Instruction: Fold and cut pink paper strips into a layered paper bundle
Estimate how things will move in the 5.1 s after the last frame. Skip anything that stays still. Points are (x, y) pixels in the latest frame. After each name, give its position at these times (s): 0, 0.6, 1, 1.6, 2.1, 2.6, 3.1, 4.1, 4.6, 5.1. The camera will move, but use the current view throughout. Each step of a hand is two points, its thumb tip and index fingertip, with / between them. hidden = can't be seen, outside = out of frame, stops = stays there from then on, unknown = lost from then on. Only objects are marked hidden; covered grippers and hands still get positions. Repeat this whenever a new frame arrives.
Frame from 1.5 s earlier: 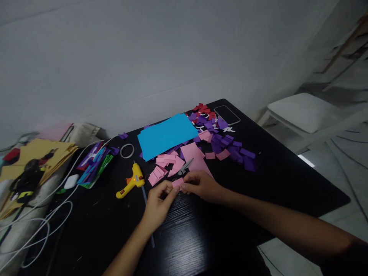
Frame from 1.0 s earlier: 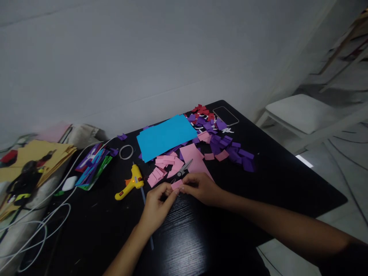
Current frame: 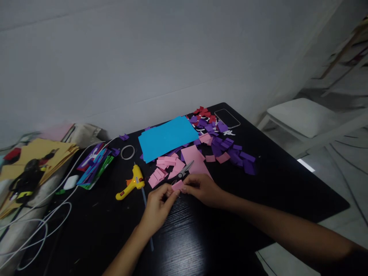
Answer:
small folded pink paper piece: (178, 186) (178, 190) (179, 190) (180, 188) (184, 179) (185, 179) (181, 178) stops
yellow hot glue gun: (135, 182) (135, 182) (135, 182) (135, 182) (137, 179) (135, 171) (147, 183) (153, 183) (156, 186) (157, 186)
left hand: (178, 191)/(175, 199) (179, 192)/(177, 199) (180, 192)/(178, 201) (179, 193)/(177, 201) (129, 181)/(125, 175) (135, 179)/(131, 171) (152, 186)/(152, 184) (157, 187)/(160, 183) (160, 190)/(163, 185) (161, 192)/(164, 187)
right hand: (181, 189)/(184, 192) (180, 190)/(180, 190) (179, 191)/(181, 192) (184, 188)/(185, 186) (183, 183)/(186, 181) (183, 182)/(186, 178) (182, 183)/(182, 176) (181, 184)/(181, 175) (182, 183)/(183, 175) (182, 181)/(182, 175)

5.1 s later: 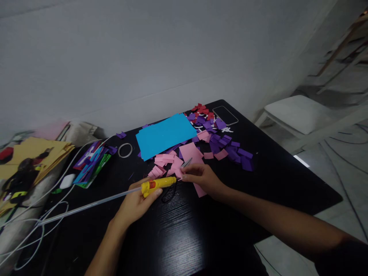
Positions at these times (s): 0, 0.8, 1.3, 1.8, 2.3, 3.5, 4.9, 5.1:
small folded pink paper piece: (179, 174) (181, 173) (180, 180) (178, 186) (177, 185) (188, 205) (187, 206) (185, 207)
yellow hot glue gun: (155, 184) (137, 174) (132, 178) stops
left hand: (159, 189)/(163, 185) (133, 181)/(133, 175) (145, 178)/(149, 175) (175, 187)/(173, 192) (175, 187)/(175, 192) (190, 231)/(191, 208) (193, 235)/(190, 209) (194, 236)/(191, 211)
right hand: (180, 178)/(180, 172) (182, 175)/(183, 172) (180, 184)/(183, 177) (178, 190)/(177, 176) (179, 187)/(177, 179) (197, 222)/(185, 210) (201, 232)/(184, 207) (200, 233)/(183, 208)

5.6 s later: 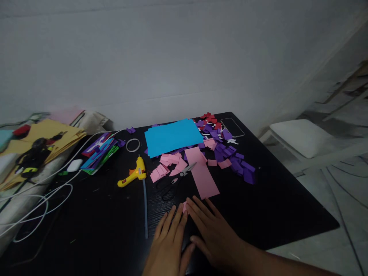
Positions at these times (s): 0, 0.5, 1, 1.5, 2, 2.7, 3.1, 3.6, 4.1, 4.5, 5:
right hand: (197, 235)/(184, 207) (191, 230)/(182, 205) (197, 222)/(187, 202) (198, 222)/(187, 202) (199, 223)/(189, 204) (193, 206)/(191, 208) (195, 207)/(192, 208) (195, 207)/(191, 208) (195, 208)/(190, 207) (195, 208)/(190, 207) (192, 203)/(190, 207)

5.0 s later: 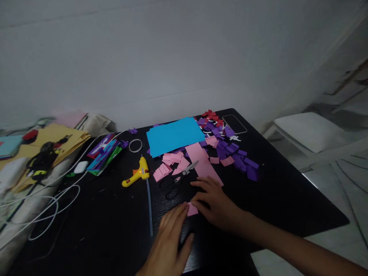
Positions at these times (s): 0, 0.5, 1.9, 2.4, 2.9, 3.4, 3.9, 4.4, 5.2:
small folded pink paper piece: (192, 209) (189, 202) stops
black-handled scissors: (185, 173) (185, 172) (181, 169) stops
left hand: (187, 233)/(190, 209) (174, 184)/(172, 181) (181, 186)/(169, 176) (174, 182)/(166, 173) stops
right hand: (195, 201)/(193, 205) (197, 157)/(196, 158) (200, 158)/(196, 158) (195, 161)/(195, 160) (196, 161)/(196, 158) (199, 156)/(198, 156) (196, 160)/(196, 160) stops

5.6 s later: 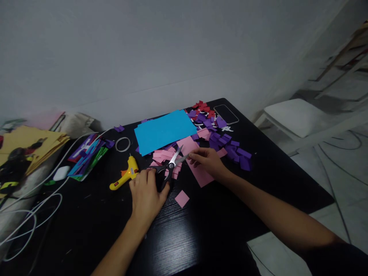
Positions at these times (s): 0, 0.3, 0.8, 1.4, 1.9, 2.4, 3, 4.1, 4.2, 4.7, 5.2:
left hand: (165, 180)/(157, 171) (164, 180)/(157, 171) (164, 179)/(156, 170) (164, 179)/(157, 171) (164, 180)/(156, 171) (163, 179)/(156, 171) (161, 179)/(154, 169) (164, 185)/(162, 178) (164, 185)/(163, 179) stops
right hand: (188, 154)/(188, 158) (188, 155)/(188, 158) (188, 155)/(188, 158) (188, 155)/(188, 158) (188, 155)/(187, 157) (188, 155)/(188, 158) (188, 154)/(187, 157) (216, 151)/(200, 193) (215, 151)/(201, 194) (211, 151)/(202, 194) (191, 179)/(202, 195)

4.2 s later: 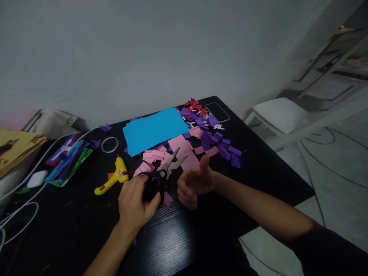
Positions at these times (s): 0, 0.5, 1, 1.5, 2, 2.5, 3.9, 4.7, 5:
small folded pink paper piece: (168, 199) (168, 199) (168, 199) (168, 199) (158, 201) (162, 183) (162, 191) (163, 186) (163, 188)
black-handled scissors: (163, 173) (165, 173) (166, 167) (158, 161) (169, 168) stops
left hand: (154, 187)/(152, 181) (155, 187)/(154, 181) (156, 184)/(154, 183) (151, 179)/(147, 174) (156, 182)/(154, 177) (156, 184)/(161, 180) (161, 186)/(162, 192) stops
right hand: (206, 151)/(191, 194) (202, 150)/(193, 195) (181, 180)/(193, 196) (167, 193)/(169, 198) (166, 206)/(161, 203) (166, 176)/(167, 177) (163, 189)/(164, 180) stops

